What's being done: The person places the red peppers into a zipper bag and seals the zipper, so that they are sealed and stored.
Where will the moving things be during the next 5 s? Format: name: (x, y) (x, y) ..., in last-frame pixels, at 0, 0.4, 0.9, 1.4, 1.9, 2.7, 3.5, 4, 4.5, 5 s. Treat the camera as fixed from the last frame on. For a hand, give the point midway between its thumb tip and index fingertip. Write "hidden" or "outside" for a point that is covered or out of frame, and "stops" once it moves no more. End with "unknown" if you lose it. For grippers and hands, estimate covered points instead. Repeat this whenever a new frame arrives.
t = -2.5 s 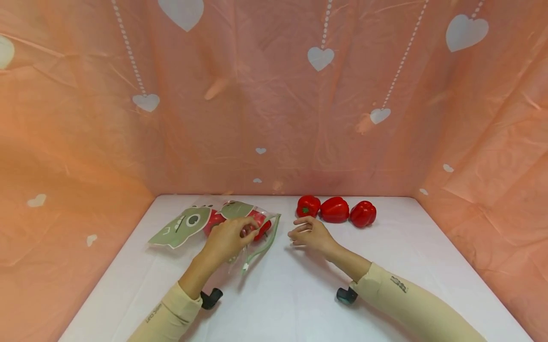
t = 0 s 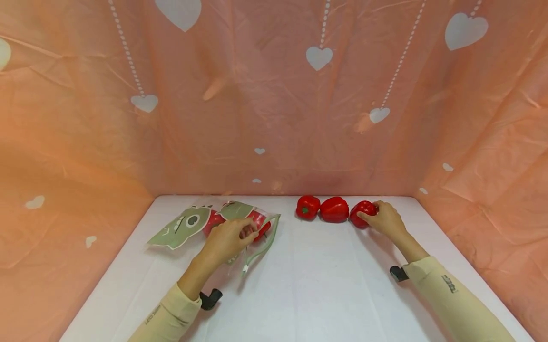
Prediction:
red bell pepper: (362, 214) (363, 214) (363, 214) (358, 214) (344, 218) (312, 228) (282, 240) (268, 244) (264, 249) (261, 248)
right hand: (365, 212) (366, 212) (367, 212) (360, 213) (346, 216) (318, 230) (289, 242) (276, 248) (270, 251) (264, 250)

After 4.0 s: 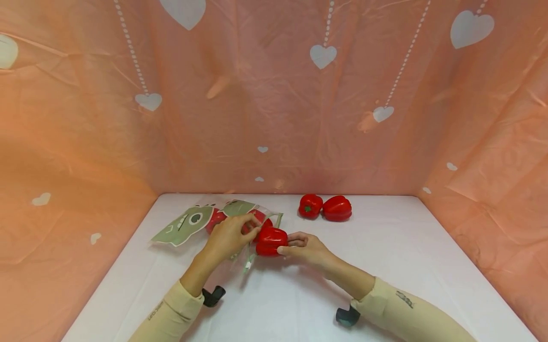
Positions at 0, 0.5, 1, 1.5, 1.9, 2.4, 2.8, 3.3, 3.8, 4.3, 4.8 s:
red bell pepper: (271, 242) (267, 247) (264, 246) (263, 247) (259, 248) (257, 248) (261, 245) (256, 247) (253, 246) hidden hidden
right hand: (279, 246) (273, 249) (267, 248) (268, 250) (262, 249) (259, 251) (262, 249) (255, 251) (249, 253) (249, 253) (259, 250)

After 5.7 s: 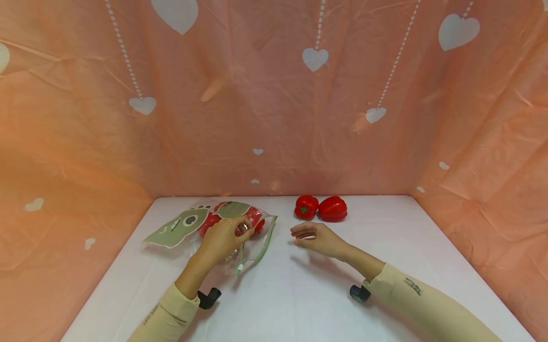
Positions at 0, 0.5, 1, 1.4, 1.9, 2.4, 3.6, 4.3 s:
red bell pepper: (332, 209) (332, 209) (332, 209) (332, 209) (331, 209) (332, 209) (319, 222) (301, 230)
right hand: (290, 238) (312, 223) (329, 207) (332, 203) (332, 203) (333, 206) (323, 220) (305, 228)

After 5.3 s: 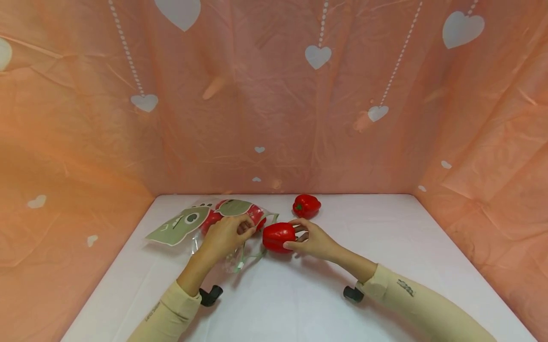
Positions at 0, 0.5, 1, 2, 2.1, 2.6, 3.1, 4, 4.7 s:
red bell pepper: (279, 237) (267, 243) (260, 244) (254, 245) (253, 245) (250, 246) stops
right hand: (284, 235) (272, 240) (265, 241) (260, 245) (259, 245) (254, 246) (251, 245) (248, 249) (260, 246)

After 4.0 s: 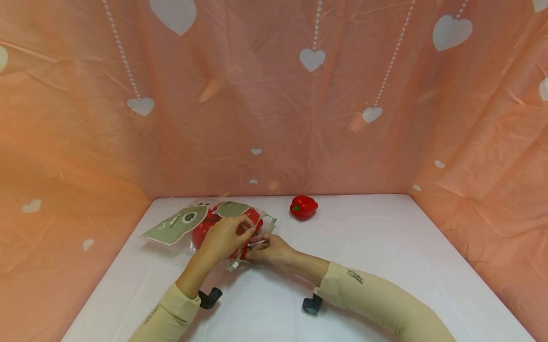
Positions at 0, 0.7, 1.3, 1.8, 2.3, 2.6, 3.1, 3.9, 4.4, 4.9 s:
right hand: (245, 250) (257, 247) (279, 235) (297, 219) (305, 206) (306, 202) (304, 202) (305, 205) (307, 210) (303, 218)

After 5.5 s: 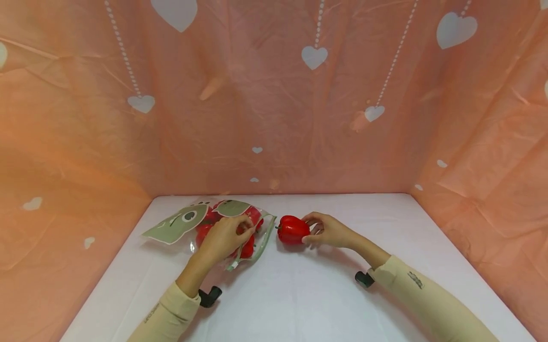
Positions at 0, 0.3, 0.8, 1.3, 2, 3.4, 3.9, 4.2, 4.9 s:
red bell pepper: (293, 230) (286, 240) (276, 244) (274, 245) (264, 247) (252, 246) (251, 243) (247, 242) (246, 242)
right hand: (299, 233) (292, 242) (282, 247) (279, 249) (273, 250) (259, 247) (257, 245) (253, 244) (250, 245)

